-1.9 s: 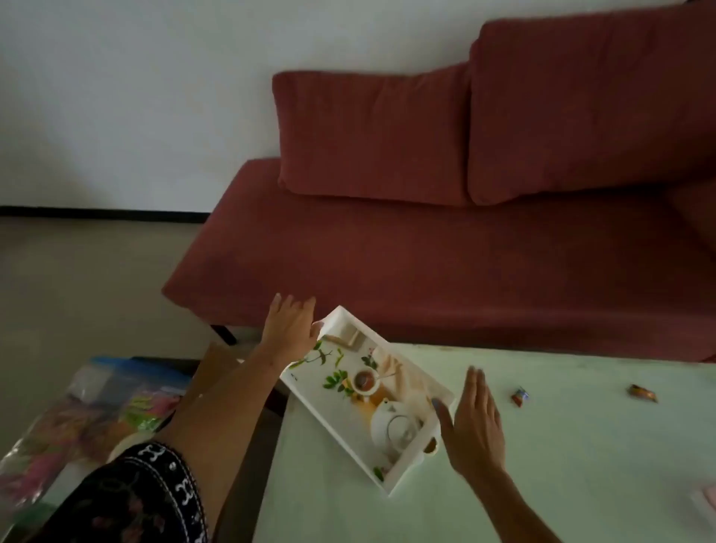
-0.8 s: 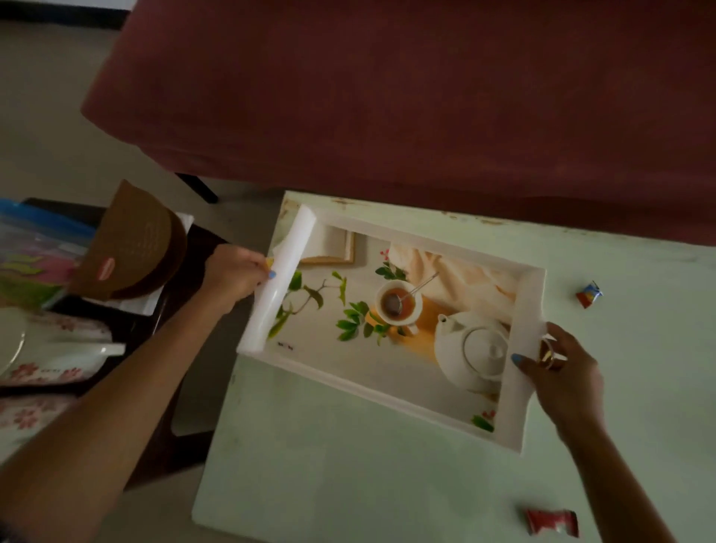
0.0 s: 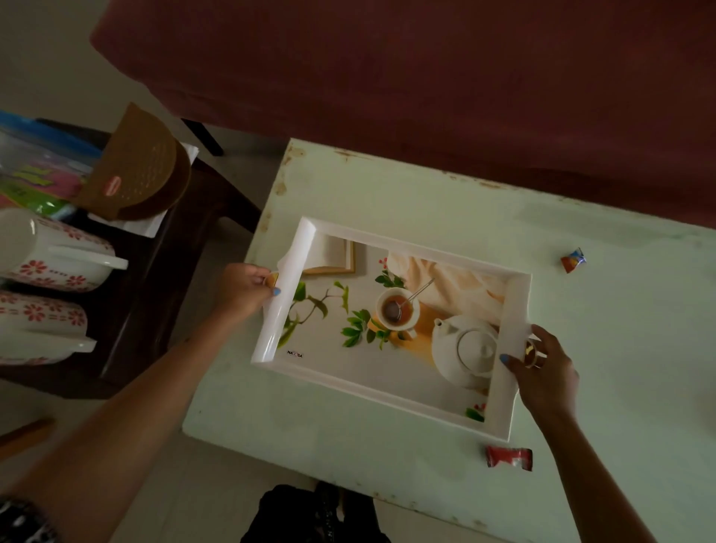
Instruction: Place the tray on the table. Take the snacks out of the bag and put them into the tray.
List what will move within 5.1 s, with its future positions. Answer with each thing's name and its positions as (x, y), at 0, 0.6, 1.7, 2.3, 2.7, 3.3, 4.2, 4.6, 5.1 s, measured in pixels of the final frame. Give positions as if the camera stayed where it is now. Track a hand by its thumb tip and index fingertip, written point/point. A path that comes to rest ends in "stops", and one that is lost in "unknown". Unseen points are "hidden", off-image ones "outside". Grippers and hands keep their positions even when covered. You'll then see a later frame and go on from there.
clear zip bag with blue seal: (39, 170) (39, 170) (44, 223) outside (283, 222) (355, 316) (388, 321) (416, 321) (431, 422)
pink snack packet: (36, 188) (36, 188) (33, 204) outside hidden hidden hidden hidden hidden
black and orange snack packet: hidden hidden hidden outside hidden hidden hidden (435, 378) (405, 399)
left hand: (277, 294)/(271, 277) (12, 348)/outside outside outside outside (355, 290)/(315, 305) (255, 330)/(238, 362) (137, 418)/(224, 337) (266, 512)/(290, 371)
right hand: (501, 358)/(530, 328) (371, 249)/(408, 207) outside/(6, 132) unknown

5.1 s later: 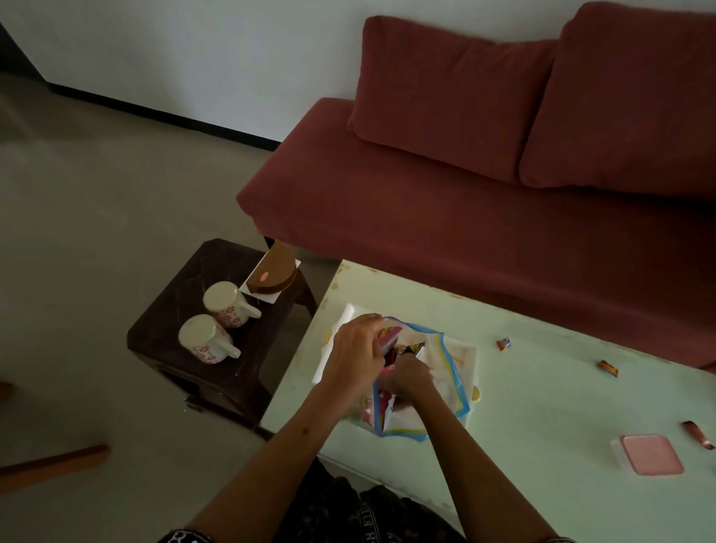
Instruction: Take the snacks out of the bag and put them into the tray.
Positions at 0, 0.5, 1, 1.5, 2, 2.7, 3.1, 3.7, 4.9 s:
clear zip bag with blue seal: (414, 381) (391, 349) (409, 340) (431, 348) (454, 366) (411, 336) (393, 341) (424, 363) (425, 375)
pink snack packet: hidden (455, 292) (471, 356) (478, 362) stops
black and orange snack packet: (405, 352) (385, 344) (399, 334) (416, 342) (428, 350) (518, 326) (465, 399) (470, 418) (473, 401)
pink snack packet: (388, 338) (369, 316) (387, 302) (408, 306) (423, 322) (393, 313) (370, 310) (406, 340) (436, 338)
green soya sticks packet: hidden (366, 349) (383, 351) (400, 358) (408, 392) (399, 342) (368, 340) (409, 373) (403, 378)
left hand: (384, 335)/(387, 316) (359, 311)/(357, 299) (359, 309)/(364, 294) (385, 318)/(394, 300) (410, 325)/(417, 309) (366, 306)/(366, 291) (356, 310)/(353, 298) (371, 331)/(376, 312) (384, 342)/(388, 325)
right hand: (374, 386)/(387, 386) (480, 282)/(479, 277) (480, 352)/(478, 359) (511, 330)/(503, 329) (419, 351)/(429, 357) (554, 330)/(542, 336) (491, 397)/(485, 404) (498, 407)/(507, 410) (456, 337)/(460, 343)

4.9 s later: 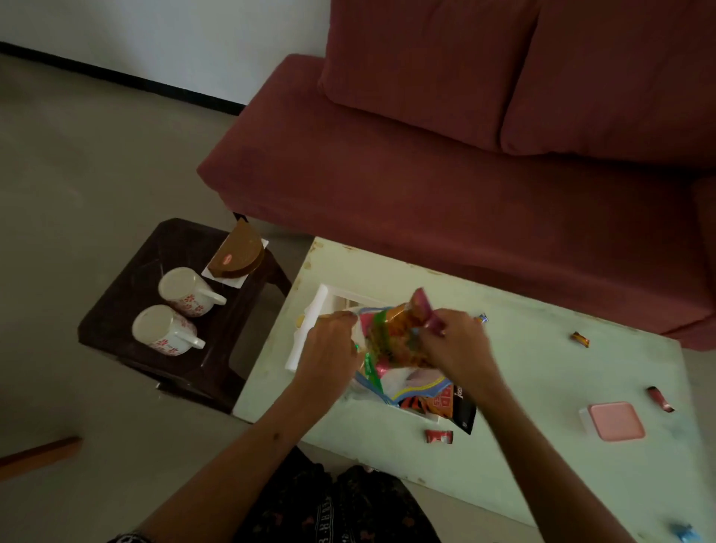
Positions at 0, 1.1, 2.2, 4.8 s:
clear zip bag with blue seal: (394, 367) (362, 326) (395, 357) (363, 353)
pink snack packet: (403, 333) (423, 333) stops
green soya sticks packet: (370, 372) (339, 340) (365, 354) hidden
left hand: (350, 335)/(355, 315) (310, 313)/(314, 295) (344, 326)/(350, 304) (362, 361)/(366, 373)
right hand: (427, 326)/(431, 332) (440, 338)/(440, 336) (351, 345)/(362, 343) (379, 334)/(361, 340)

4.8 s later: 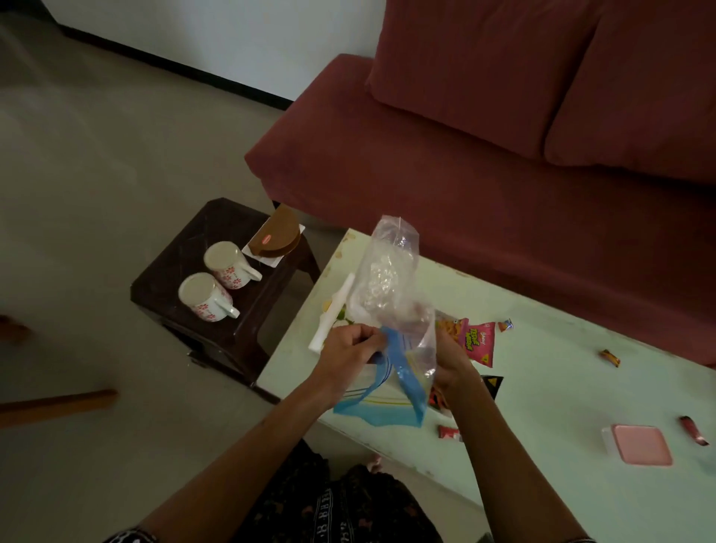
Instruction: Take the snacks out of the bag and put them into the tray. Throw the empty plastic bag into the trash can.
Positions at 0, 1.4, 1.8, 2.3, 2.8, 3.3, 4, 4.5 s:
clear zip bag with blue seal: (389, 330) outside outside outside outside outside outside outside
left hand: (389, 336)/(391, 348) outside outside outside outside outside outside outside
right hand: (406, 316)/(389, 319) outside outside outside outside outside outside outside

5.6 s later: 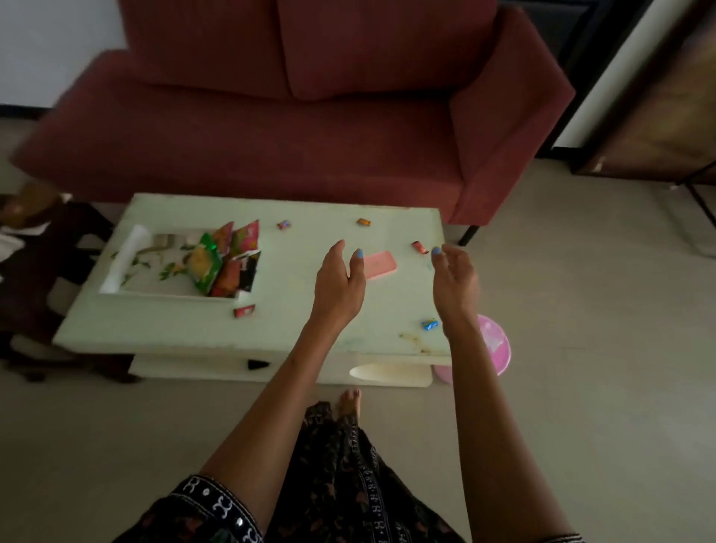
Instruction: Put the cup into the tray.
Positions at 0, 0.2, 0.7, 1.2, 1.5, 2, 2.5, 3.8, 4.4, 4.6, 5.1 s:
white mug with red flowers: outside outside outside outside outside outside outside outside (41, 258) (86, 254) (148, 260)
white mug with red flowers: outside outside outside outside outside outside outside outside (80, 225) (125, 229) (172, 242)
left hand: (351, 250)/(334, 240) (274, 268)/(261, 255) (83, 307)/(73, 286) outside outside outside outside outside (52, 262)/(32, 240) (94, 261)/(76, 238) (152, 268)/(140, 247)
right hand: (432, 250)/(434, 248) (376, 250)/(381, 246) (204, 259)/(221, 247) (14, 279)/(42, 267) outside outside outside outside (81, 230)/(61, 214) (124, 233)/(106, 219) (173, 245)/(155, 235)

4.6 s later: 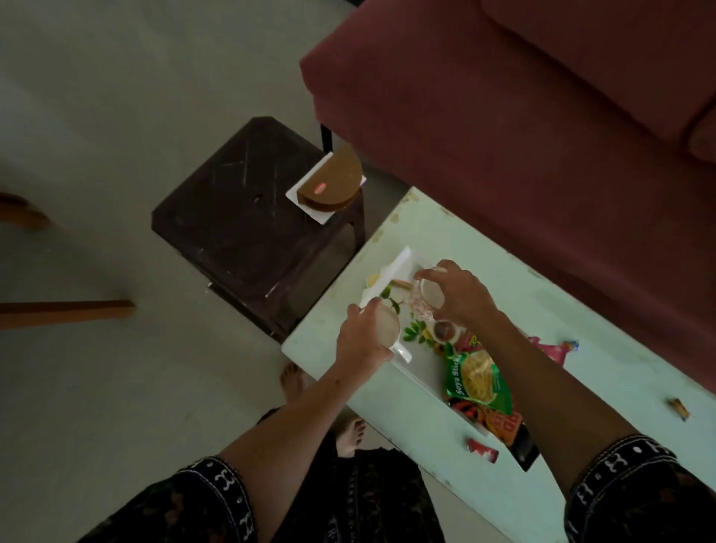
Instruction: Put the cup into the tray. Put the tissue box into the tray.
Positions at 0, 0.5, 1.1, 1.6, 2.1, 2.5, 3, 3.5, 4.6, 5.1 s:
white mug with red flowers: (384, 327) (425, 343) stops
white mug with red flowers: (427, 297) (447, 313) (449, 315) (457, 312) stops
brown semicircular tissue holder: (331, 180) (331, 180) (331, 180) (331, 180) (331, 180) (324, 174) (320, 183) (392, 270) (392, 295) (381, 284)
left hand: (396, 353)/(383, 300) (429, 362)/(424, 317) (430, 368)/(420, 314) (343, 306)/(334, 292) (285, 244)/(285, 236) (270, 219)/(271, 209) (315, 218)/(315, 205) (377, 279)/(379, 275) (377, 311)/(382, 303) (303, 197)/(297, 191)
right hand: (434, 319)/(418, 277) (455, 329)/(437, 297) (463, 332)/(446, 288) (397, 275)/(409, 250) (326, 208)/(336, 197) (327, 185)/(332, 181) (319, 200)/(317, 195) (386, 285)/(402, 286) (390, 314)/(401, 309) (339, 214)/(352, 219)

